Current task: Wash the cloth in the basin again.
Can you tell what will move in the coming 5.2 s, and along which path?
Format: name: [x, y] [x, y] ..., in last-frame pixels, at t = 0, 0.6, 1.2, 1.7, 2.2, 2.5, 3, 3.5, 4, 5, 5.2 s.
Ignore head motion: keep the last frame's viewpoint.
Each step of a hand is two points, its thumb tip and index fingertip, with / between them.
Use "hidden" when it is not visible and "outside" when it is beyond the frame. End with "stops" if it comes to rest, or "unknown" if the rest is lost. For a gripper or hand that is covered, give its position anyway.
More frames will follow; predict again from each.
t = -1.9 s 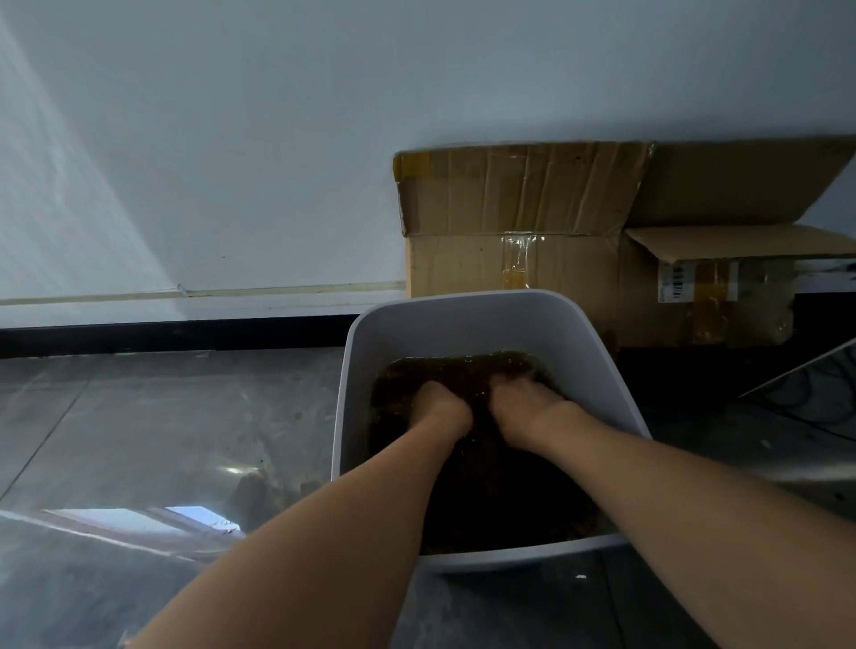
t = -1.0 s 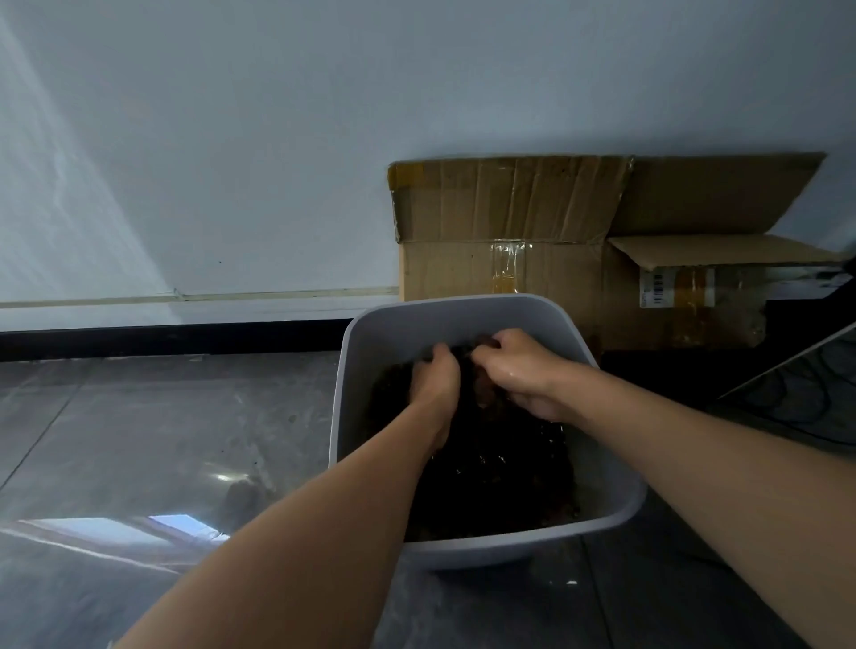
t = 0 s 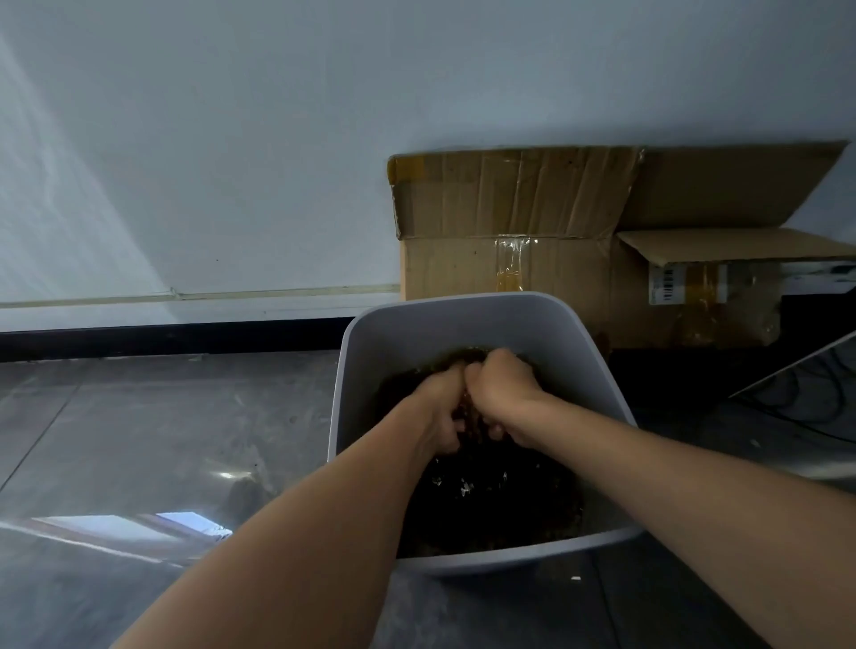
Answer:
brown cloth: [472, 418] [473, 427] [483, 406] [476, 410] [460, 432] [480, 417] [474, 431] [475, 406] [478, 408] [477, 426] [482, 434]
left hand: [474, 372]/[488, 389] [472, 402]/[483, 420] [451, 345]/[466, 357] [466, 387]/[455, 393] [445, 384]/[465, 391] [482, 384]/[493, 394] [458, 389]/[479, 404] [452, 347]/[464, 362] [457, 403]/[443, 400] [474, 416]/[465, 412] [468, 400]/[485, 415]
right hand: [479, 365]/[475, 389] [471, 403]/[476, 407] [474, 376]/[480, 390] [477, 389]/[481, 398] [461, 382]/[462, 405] [493, 370]/[493, 372] [474, 387]/[468, 404] [476, 380]/[490, 393] [497, 408]/[490, 392] [473, 403]/[480, 399] [477, 386]/[476, 406]

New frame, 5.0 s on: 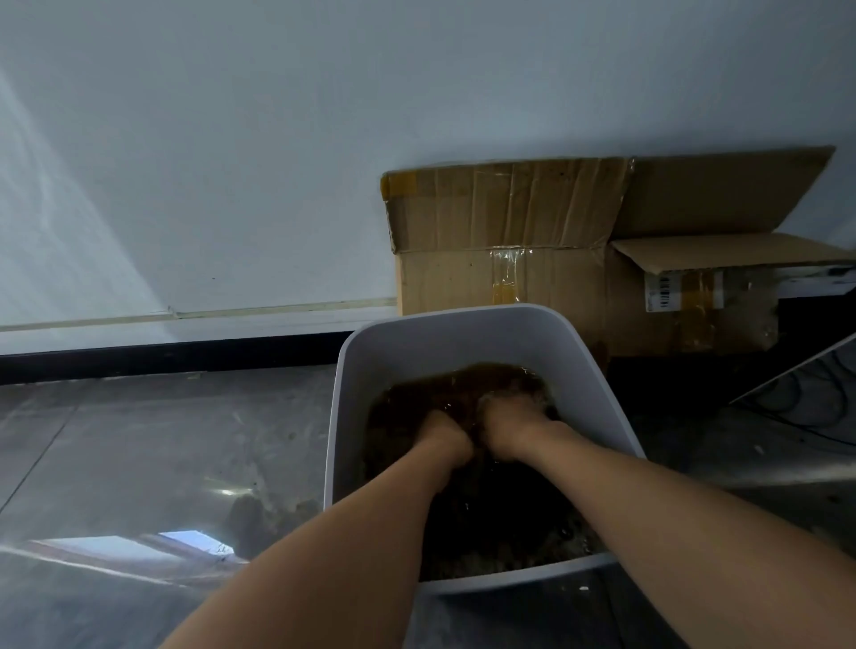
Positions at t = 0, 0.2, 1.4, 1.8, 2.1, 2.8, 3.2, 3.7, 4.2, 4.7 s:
brown cloth: [477, 439] [482, 447] [481, 438] [477, 436] [481, 427] [491, 420] [493, 446] [491, 419] [505, 404] [491, 391]
left hand: [474, 428]/[464, 425] [467, 413]/[485, 428] [471, 424]/[474, 434] [480, 385]/[501, 403] [463, 411]/[452, 409] [482, 402]/[481, 417] [482, 483]/[473, 420] [490, 425]/[495, 441] [530, 415]/[521, 383] [481, 411]/[479, 377]
right hand: [472, 416]/[479, 411] [476, 399]/[475, 419] [484, 437]/[486, 428] [488, 374]/[486, 395] [503, 435]/[507, 400] [506, 405]/[504, 408] [528, 456]/[497, 421] [487, 393]/[494, 409] [504, 414]/[467, 414] [495, 409]/[509, 421]

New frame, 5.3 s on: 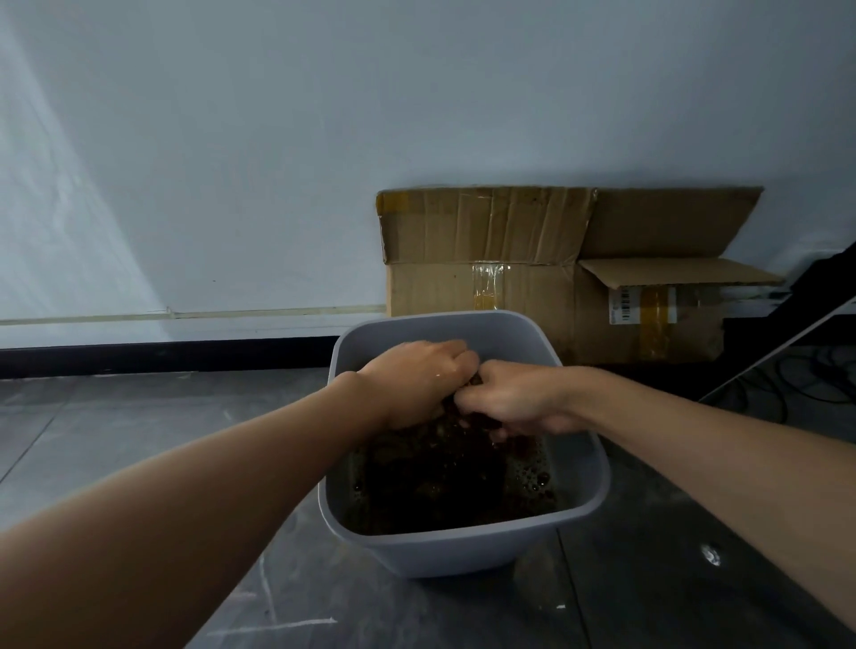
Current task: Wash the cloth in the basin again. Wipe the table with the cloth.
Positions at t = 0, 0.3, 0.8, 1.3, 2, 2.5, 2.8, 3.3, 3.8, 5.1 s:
brown cloth: [463, 401] [463, 403] [468, 407] [460, 398] [453, 384] [464, 380] [452, 353] outside hidden hidden
left hand: [452, 392]/[465, 370] [450, 415]/[449, 427] [458, 380]/[454, 370] [443, 418]/[441, 431] [444, 375]/[450, 365] [439, 404]/[445, 416] [435, 390]/[450, 386] outside unknown
right hand: [456, 409]/[455, 414] [465, 416]/[467, 405] [437, 408]/[428, 420] [457, 408]/[466, 384] [434, 415]/[448, 422] [466, 363]/[469, 359] [464, 334]/[465, 337] outside unknown

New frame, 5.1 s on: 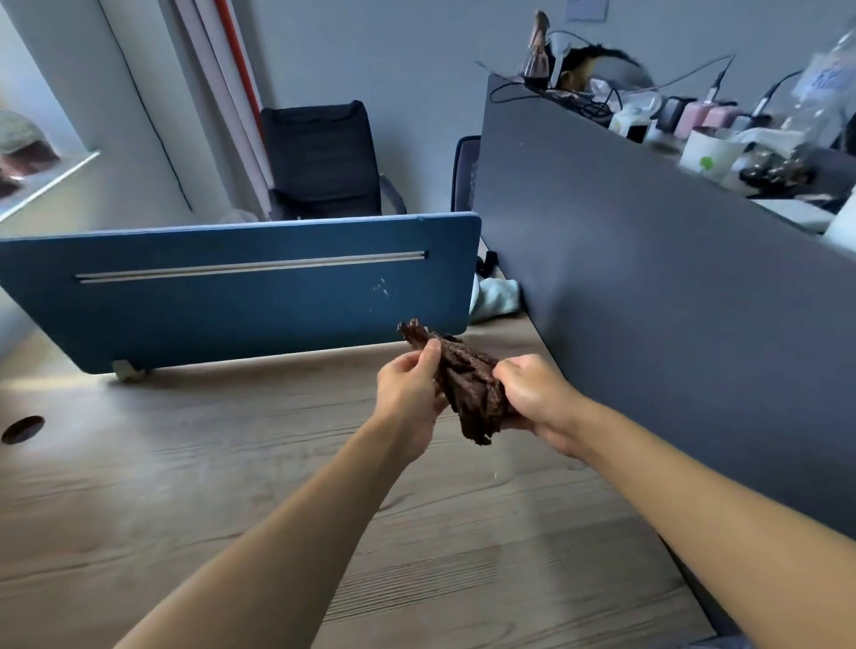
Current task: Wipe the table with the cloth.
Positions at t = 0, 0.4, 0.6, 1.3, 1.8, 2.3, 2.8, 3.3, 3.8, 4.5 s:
brown cloth: [465, 383] [503, 387] [506, 400] [512, 448] [540, 461] [554, 508] [494, 522] [496, 520] [499, 513] [559, 550]
left hand: [439, 345]/[450, 356] [472, 350]/[480, 376] [436, 355]/[445, 375] [469, 410]/[465, 400] [479, 402]/[482, 396] [497, 432]/[496, 445] [478, 504]/[472, 476] [472, 512]/[460, 527] [499, 487]/[507, 487] [513, 562]/[529, 483]
right hand: [498, 379]/[489, 391] [547, 361]/[537, 370] [565, 363]/[553, 364] [557, 409]/[553, 418] [605, 424]/[600, 449] [617, 480]/[619, 508] [525, 544]/[518, 510] [543, 517]/[526, 492] [516, 513]/[516, 512] [580, 560]/[566, 526]

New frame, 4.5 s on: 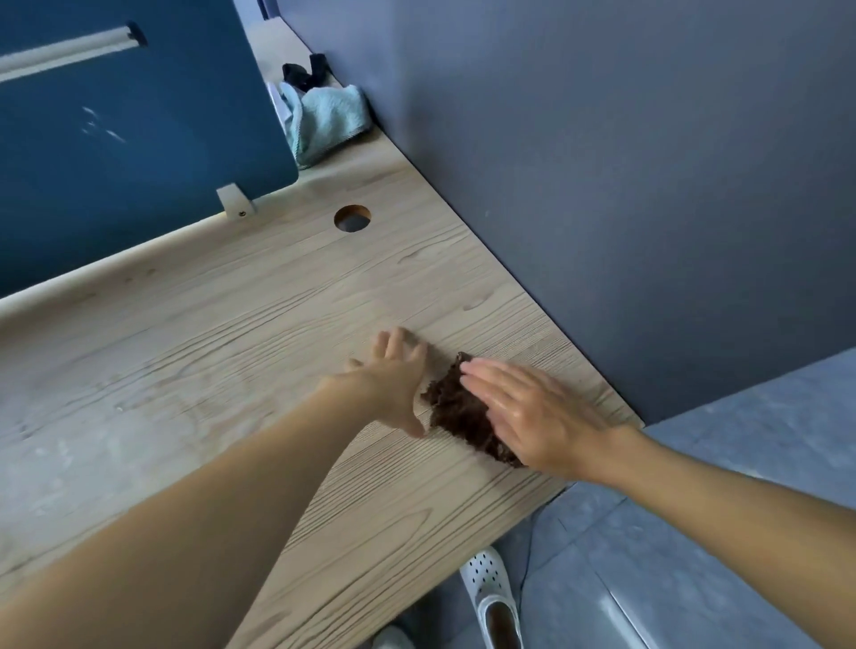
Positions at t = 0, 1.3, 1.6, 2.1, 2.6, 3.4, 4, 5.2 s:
brown cloth: [465, 408] [466, 376] [464, 319] [451, 282] [428, 246] [389, 219] [371, 181] [370, 212]
left hand: [419, 439]/[421, 343] [386, 381]/[385, 291] [388, 378]/[385, 289] [363, 357]/[349, 289] [345, 329]/[327, 267] [326, 308]/[307, 244] [321, 305]/[305, 238] [326, 363]/[302, 284]
right hand: [490, 411]/[469, 377] [482, 404]/[456, 367] [461, 350]/[458, 308] [443, 310]/[443, 271] [418, 271]/[420, 238] [390, 239]/[381, 215] [365, 191]/[365, 170] [368, 228]/[362, 203]

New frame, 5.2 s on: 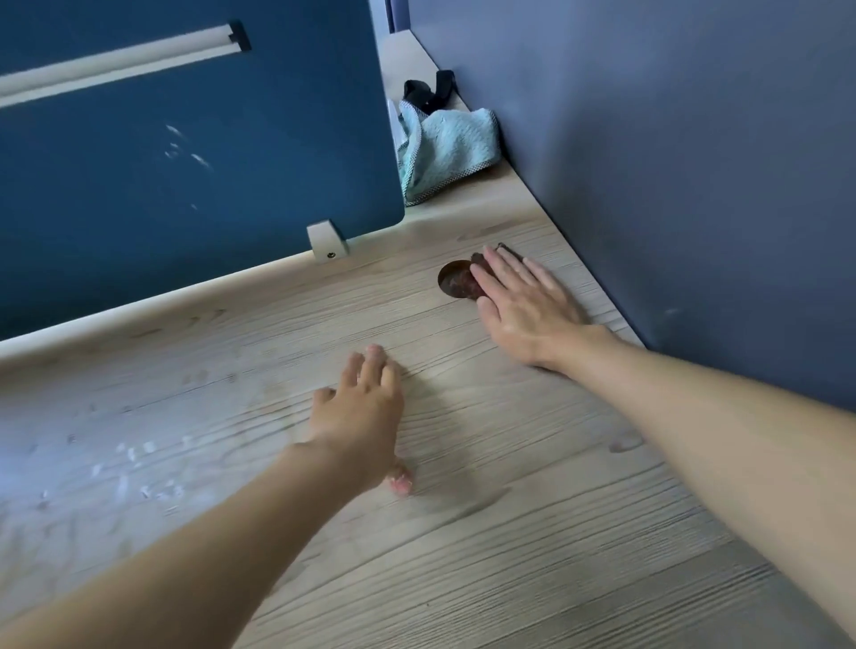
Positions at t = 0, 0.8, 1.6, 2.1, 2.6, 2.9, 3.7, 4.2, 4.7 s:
brown cloth: [487, 274] [441, 468] [554, 375] [550, 443] [559, 545] [647, 526] outside outside [421, 590]
left hand: [399, 479]/[386, 360] [398, 470]/[384, 368] [415, 639]/[421, 456] [410, 628]/[419, 451] [415, 647]/[416, 461] [403, 619]/[431, 540] outside/[484, 604] [484, 633]/[449, 524] [477, 583]/[447, 481]
right hand: [481, 296]/[477, 259] [465, 535]/[426, 475] [540, 419]/[539, 359] [538, 504]/[540, 429] [554, 623]/[545, 523] [651, 594]/[622, 498] [646, 625]/[627, 528] [610, 584]/[599, 508] [590, 546]/[584, 488]

